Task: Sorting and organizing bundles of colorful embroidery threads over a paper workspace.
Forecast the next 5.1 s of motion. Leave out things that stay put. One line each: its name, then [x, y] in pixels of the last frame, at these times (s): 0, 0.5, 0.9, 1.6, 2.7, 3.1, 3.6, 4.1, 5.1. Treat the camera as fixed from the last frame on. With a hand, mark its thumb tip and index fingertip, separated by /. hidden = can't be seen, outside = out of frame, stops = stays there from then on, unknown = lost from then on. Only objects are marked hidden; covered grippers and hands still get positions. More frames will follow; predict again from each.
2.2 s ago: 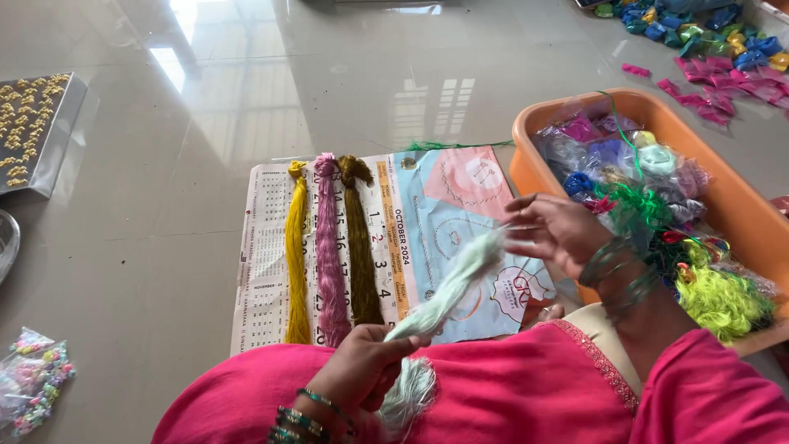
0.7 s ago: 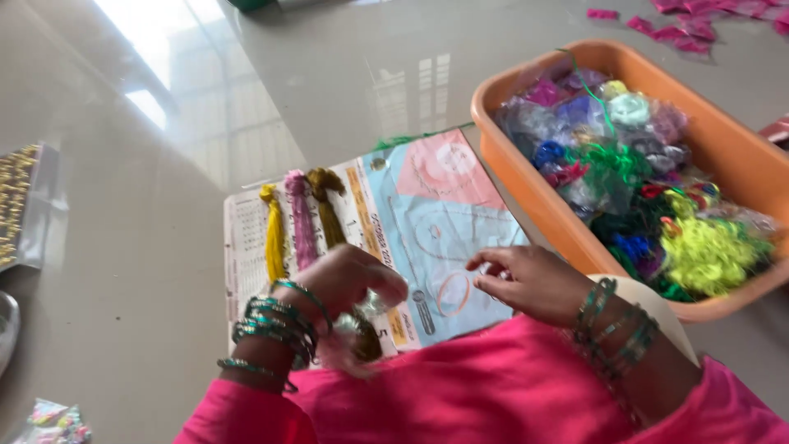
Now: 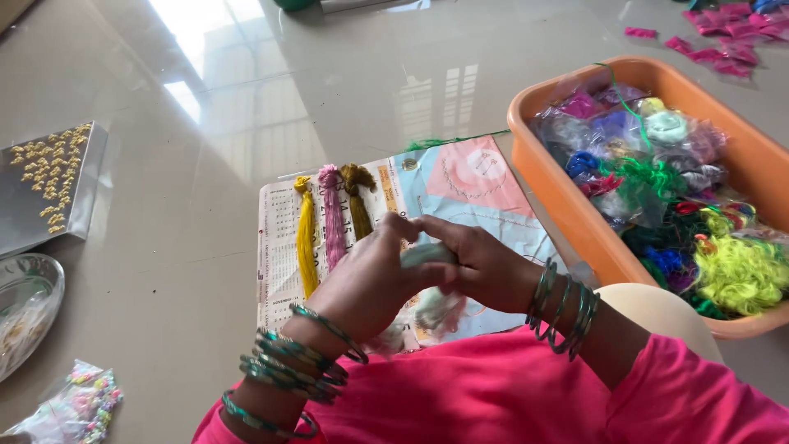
pale mint-green thread bundle: [422, 271] [395, 282] [404, 258] [367, 274] [317, 404] [311, 408] [311, 402] [322, 395] [350, 432]
left hand: [442, 268]/[408, 238] [399, 279]/[397, 285] [404, 268]/[385, 271] [351, 296]/[337, 305] [326, 436]/outside [322, 428]/[336, 437] [326, 413]/[340, 424] [325, 409]/[337, 413] outside/[368, 435]
right hand: [421, 282]/[399, 238] [520, 280]/[496, 224] [459, 289]/[427, 219] [433, 251]/[401, 240] [375, 300]/[369, 273] [572, 313]/[593, 308] [576, 309]/[575, 290] [658, 265]/[656, 257] [224, 378]/[219, 373]

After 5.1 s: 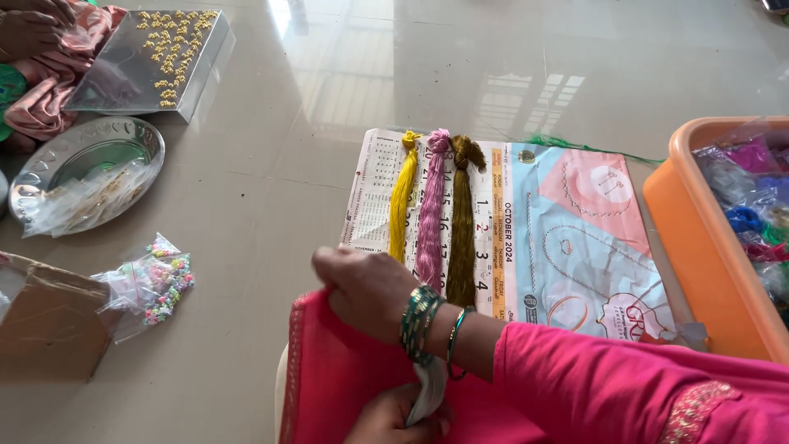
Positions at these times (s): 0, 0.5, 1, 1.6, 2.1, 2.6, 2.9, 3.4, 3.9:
pale mint-green thread bundle: [428, 395] [420, 386] [426, 379] [426, 385] [445, 395] [488, 378] [500, 403] [522, 410] [501, 370]
left hand: [438, 428]/[444, 404] [433, 426]/[433, 419] [434, 428]/[435, 424] [432, 426]/[436, 418] [455, 433]/[454, 418] [498, 415]/[502, 415] [507, 441]/[511, 442] [508, 442]/outside [479, 409]/[489, 412]
right hand: [344, 301]/[340, 294] [342, 320]/[346, 302] [348, 246]/[336, 231] [416, 368]/[357, 317] [496, 395]/[463, 378] [631, 401]/[616, 401] [508, 400]/[488, 422] [553, 283]/[554, 311] [563, 230]/[559, 252]

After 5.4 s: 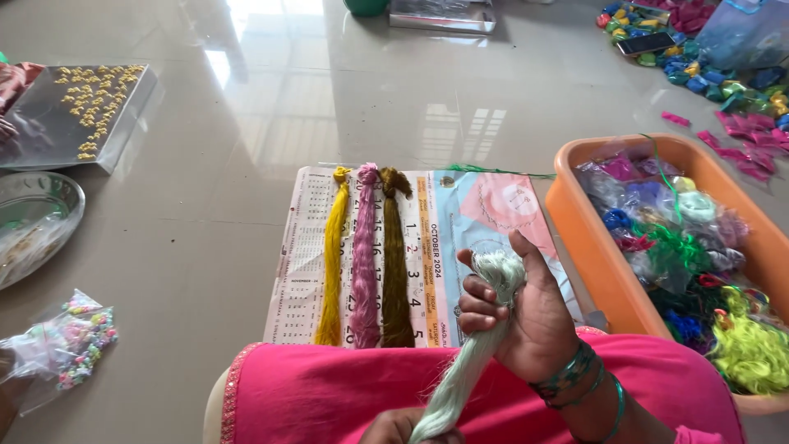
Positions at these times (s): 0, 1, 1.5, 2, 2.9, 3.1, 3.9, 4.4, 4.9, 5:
pale mint-green thread bundle: [459, 382] outside outside outside [294, 419] [296, 422] [305, 402] [307, 317] [325, 318] [336, 319]
right hand: [519, 235]/[463, 259] [381, 277]/[389, 240] outside [337, 335]/[315, 316] [535, 251]/[501, 218] [538, 275]/[545, 224] [456, 294]/[444, 251] [492, 312]/[486, 290] [489, 344]/[461, 296] [463, 365]/[423, 291]

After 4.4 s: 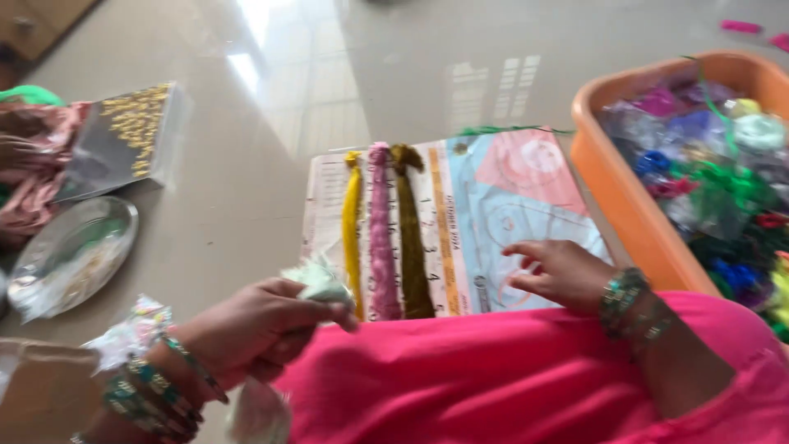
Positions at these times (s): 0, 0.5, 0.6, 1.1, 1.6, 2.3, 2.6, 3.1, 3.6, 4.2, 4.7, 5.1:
pale mint-green thread bundle: [308, 302] [326, 302] [334, 303] [325, 317] [342, 329] [330, 325] [338, 334] [299, 411] [289, 411] [345, 404] [393, 412] [388, 393]
left hand: [332, 308]/[345, 327] [344, 299]/[345, 325] [356, 319]/[353, 339] [335, 349]/[344, 350] [356, 351]/[360, 351] [346, 346]/[358, 346] [357, 363]/[358, 370] outside outside [366, 422]/[377, 421] [397, 431]/[401, 416] [390, 425]/[402, 423]
right hand: [512, 279]/[506, 256] [508, 313]/[477, 265] [471, 338]/[429, 265] [359, 299]/[351, 262] [368, 359]/[317, 262] [442, 338]/[406, 267] [333, 324]/[314, 272] [376, 309]/[354, 275] [342, 310]/[314, 284] [356, 389]/[338, 423] [363, 308]/[366, 326] [373, 246]/[383, 266]

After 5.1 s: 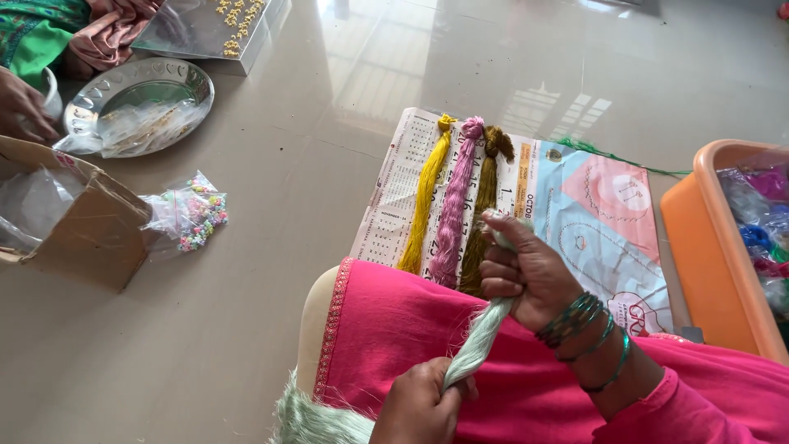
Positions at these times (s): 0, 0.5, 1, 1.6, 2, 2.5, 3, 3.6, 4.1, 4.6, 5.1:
pale mint-green thread bundle: [466, 358] [463, 351] [472, 316] [742, 152] outside [776, 183] outside [670, 225] [672, 271] [664, 256] [665, 245]
left hand: [453, 387]/[464, 389] [447, 376]/[444, 375] [475, 392]/[452, 317] [374, 270]/[375, 260] [451, 294]/[428, 243] [516, 287]/[504, 231] [658, 252]/[640, 121] [694, 235]/[706, 255] [713, 233]/[685, 304] [670, 246]/[672, 283] [656, 173]/[721, 241]
right hand: [495, 218]/[499, 240] [530, 200]/[531, 223] [505, 105]/[513, 177] outside outside outside/[785, 50] outside [749, 141]/[690, 159] [729, 339]/[704, 195] [713, 280]/[707, 286] [694, 276]/[661, 270]

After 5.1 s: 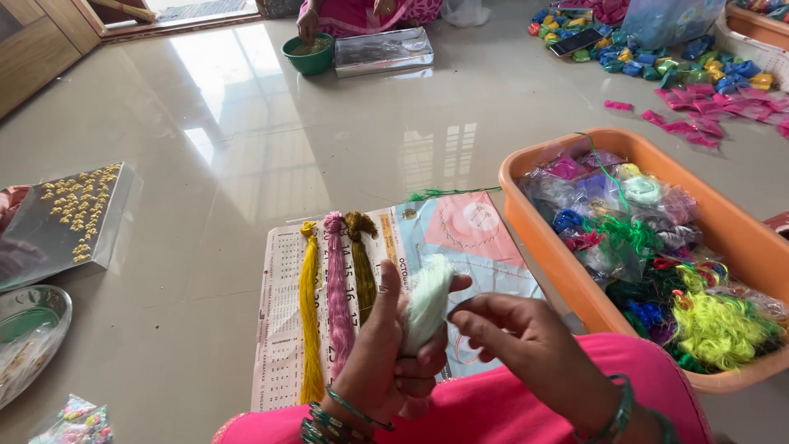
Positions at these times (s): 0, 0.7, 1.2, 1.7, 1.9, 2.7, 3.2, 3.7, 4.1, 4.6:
pale mint-green thread bundle: [423, 314] [445, 303] [414, 336] [415, 341] [439, 335] [463, 353] [435, 349] [436, 361] [406, 338] [406, 334]
left hand: [383, 263]/[466, 287] [440, 326]/[453, 347] [455, 364]/[450, 337] [429, 373]/[419, 350] [428, 367]/[419, 333] [466, 389]/[461, 370] [459, 363]/[460, 375] [456, 385]/[458, 394] [410, 312]/[443, 328] [394, 299]/[418, 361]
right hand: [465, 323]/[452, 324] [478, 292]/[479, 304] [517, 283]/[510, 301] [436, 339]/[407, 355] [440, 337]/[416, 340] [504, 283]/[481, 288] [501, 286]/[494, 271] [492, 355]/[480, 357] [511, 307]/[494, 296] [411, 357]/[399, 359]

